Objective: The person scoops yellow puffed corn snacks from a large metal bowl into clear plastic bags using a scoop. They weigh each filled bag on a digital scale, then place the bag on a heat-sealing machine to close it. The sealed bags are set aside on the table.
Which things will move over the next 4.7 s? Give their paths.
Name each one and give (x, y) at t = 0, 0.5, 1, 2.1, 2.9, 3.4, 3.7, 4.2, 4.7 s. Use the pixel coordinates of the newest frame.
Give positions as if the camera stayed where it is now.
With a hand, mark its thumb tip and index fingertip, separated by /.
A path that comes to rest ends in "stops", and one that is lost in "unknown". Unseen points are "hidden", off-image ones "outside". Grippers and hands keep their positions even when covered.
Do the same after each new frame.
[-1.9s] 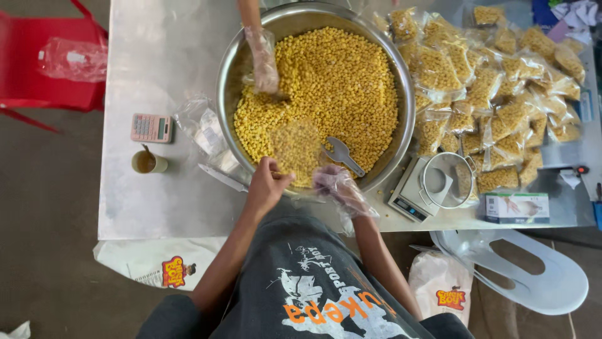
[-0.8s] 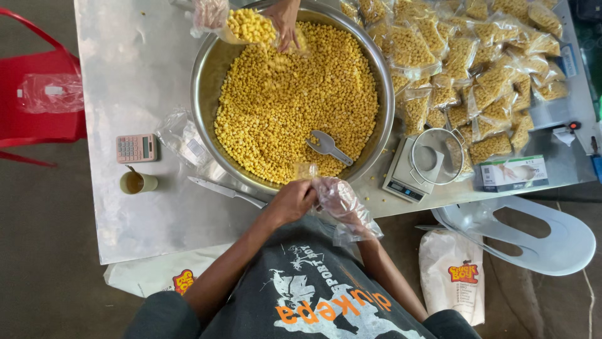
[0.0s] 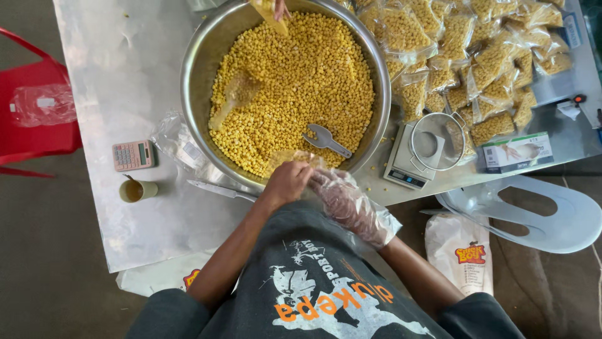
clear plastic snack bag: (297, 162) (288, 152) (281, 152) (283, 138) (302, 127) (255, 130) (258, 143) (292, 134) (297, 131)
grey scoop: (325, 140) (325, 140) (325, 141) (323, 123) (341, 107) (300, 144) (300, 142) (326, 122) (337, 119)
left hand: (312, 167)/(306, 177) (318, 198)/(328, 148) (294, 166)/(272, 143) (292, 157)/(271, 129) (317, 143)/(293, 111) (276, 142)/(245, 119) (273, 155)/(250, 130) (305, 151)/(289, 119) (307, 148)/(289, 116)
right hand: (322, 194)/(312, 184) (322, 196)/(310, 188) (330, 150)/(341, 148) (342, 131)/(336, 110) (361, 97)/(357, 90) (302, 154)/(291, 138) (311, 147)/(306, 134) (348, 123)/(342, 104) (361, 124)/(357, 103)

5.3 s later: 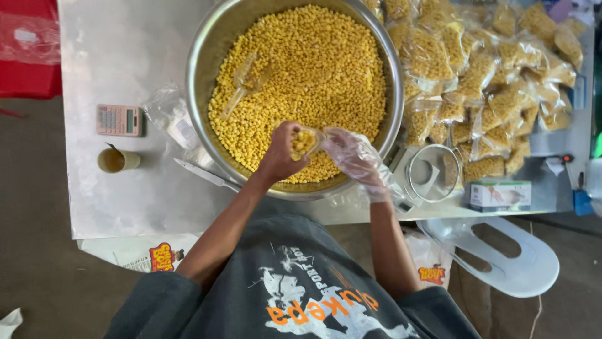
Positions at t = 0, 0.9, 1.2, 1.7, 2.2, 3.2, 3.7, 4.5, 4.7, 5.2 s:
clear plastic snack bag: (304, 143) (432, 178) (435, 170) (435, 170) (435, 170) (314, 137) (276, 129) (249, 122) (271, 133) (431, 167)
left hand: (306, 155)/(298, 125) (337, 180)/(339, 154) (307, 172)/(305, 163) (311, 189)/(309, 185) (302, 187)/(299, 184) (301, 119)/(306, 117) (266, 117)/(267, 115) (228, 109)/(235, 112) (254, 119)/(261, 119) (315, 156)/(317, 164)
right hand: (327, 145)/(328, 135) (427, 191)/(422, 187) (401, 202)/(398, 201) (379, 201)/(374, 202) (386, 191)/(375, 192) (352, 164)/(358, 154) (294, 153)/(299, 137) (298, 143)/(313, 117) (303, 147)/(307, 130) (433, 184)/(434, 181)

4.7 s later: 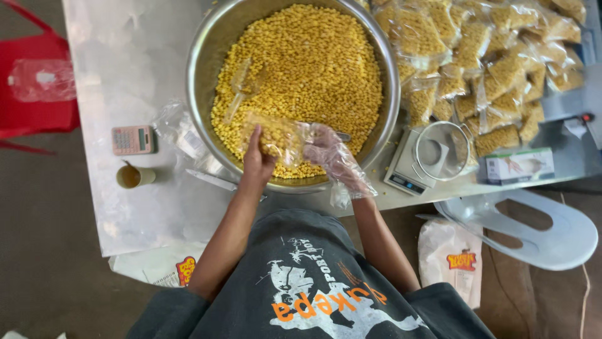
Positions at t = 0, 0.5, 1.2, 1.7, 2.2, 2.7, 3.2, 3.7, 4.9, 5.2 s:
clear plastic snack bag: (276, 139) (441, 154) (445, 159) (445, 159) (445, 159) (432, 144) (308, 134) (279, 118) (267, 128) (315, 148)
left hand: (257, 128)/(265, 128) (321, 157)/(324, 164) (300, 177)/(302, 181) (298, 168)/(298, 170) (297, 175)/(297, 177) (324, 167)/(326, 172) (298, 127)/(297, 122) (283, 123)/(267, 111) (249, 124)/(257, 121) (302, 142)/(307, 143)
right hand: (307, 149)/(309, 132) (445, 171)/(446, 168) (385, 204)/(384, 208) (395, 199)/(391, 201) (430, 183)/(444, 187) (443, 153)/(444, 145) (340, 169)/(346, 150) (302, 156)/(308, 134) (308, 142)/(320, 121) (336, 151)/(335, 143)

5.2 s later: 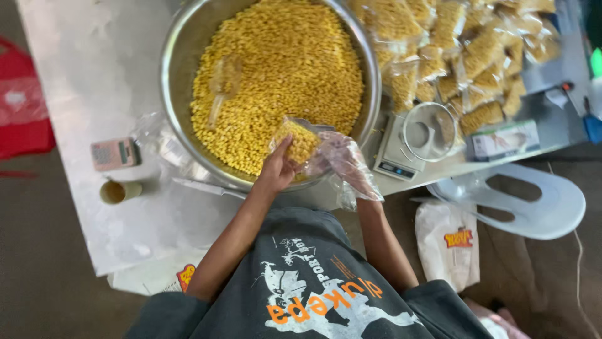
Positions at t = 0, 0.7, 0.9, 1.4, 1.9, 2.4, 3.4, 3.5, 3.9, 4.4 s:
clear plastic snack bag: (299, 143) (429, 149) (431, 139) (431, 139) (431, 139) (440, 143) (367, 168) (365, 174) (354, 185) (354, 190)
left hand: (286, 137)/(292, 138) (292, 161)/(299, 171) (288, 165)/(295, 174) (296, 170)/(298, 175) (292, 176)/(292, 180) (335, 185)/(329, 172) (364, 187)/(363, 176) (369, 187)/(365, 177) (357, 190)/(359, 182) (351, 195)/(354, 188)
right hand: (320, 144)/(319, 136) (422, 165)/(427, 165) (394, 175)/(397, 173) (386, 183)/(386, 180) (419, 182)/(420, 178) (452, 143)/(455, 140) (372, 172)/(379, 171) (374, 179)/(377, 179) (370, 185)/(374, 183) (368, 195)/(378, 183)

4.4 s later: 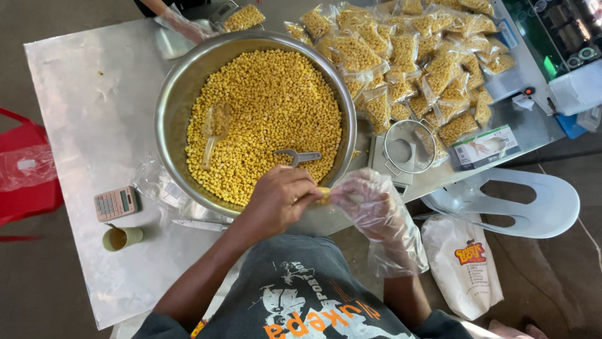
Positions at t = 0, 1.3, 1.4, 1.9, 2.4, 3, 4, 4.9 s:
clear plastic snack bag: (320, 196) (342, 70) outside hidden hidden hidden hidden hidden
knife with pale handle: (203, 225) (203, 225) (203, 225) (203, 225) (203, 225) (194, 215) (176, 239) (172, 245)
left hand: (318, 201)/(320, 194) (251, 202)/(250, 201) (242, 203)/(242, 203) (210, 228)/(217, 234) (208, 199)/(197, 210) (202, 206)/(203, 208) (210, 234)/(206, 232) (224, 223)/(222, 230)
right hand: (333, 198)/(340, 186) (347, 74)/(336, 73) (369, 1)/(360, 6) (290, 170)/(283, 169) (304, 201)/(300, 191) (303, 194)/(302, 189) (303, 196)/(300, 187) (308, 201)/(305, 192)

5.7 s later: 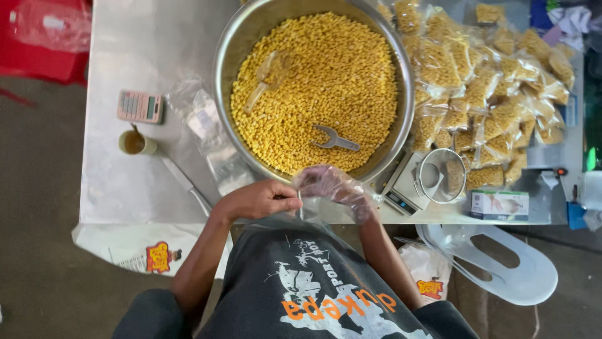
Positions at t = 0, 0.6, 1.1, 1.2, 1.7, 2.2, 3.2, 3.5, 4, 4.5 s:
clear plastic snack bag: (306, 198) (327, 140) (306, 157) (306, 160) (311, 159) (323, 176) (330, 155) (327, 166) (308, 145) (289, 149)
left hand: (298, 206)/(291, 215) (312, 166)/(306, 167) (321, 181)/(314, 183) (322, 182)/(312, 179) (330, 181)/(322, 179) (321, 169)/(313, 177) (323, 167)/(313, 168) (323, 171)/(317, 167) (320, 214)/(353, 149) (325, 199)/(344, 146)
right hand: (298, 192)/(292, 181) (352, 152)/(357, 145) (318, 179)/(312, 186) (319, 178)/(317, 172) (324, 178)/(324, 177) (335, 194)/(327, 176) (346, 175)/(341, 162) (342, 180)/(328, 164) (344, 198)/(317, 184) (338, 196)/(325, 168)

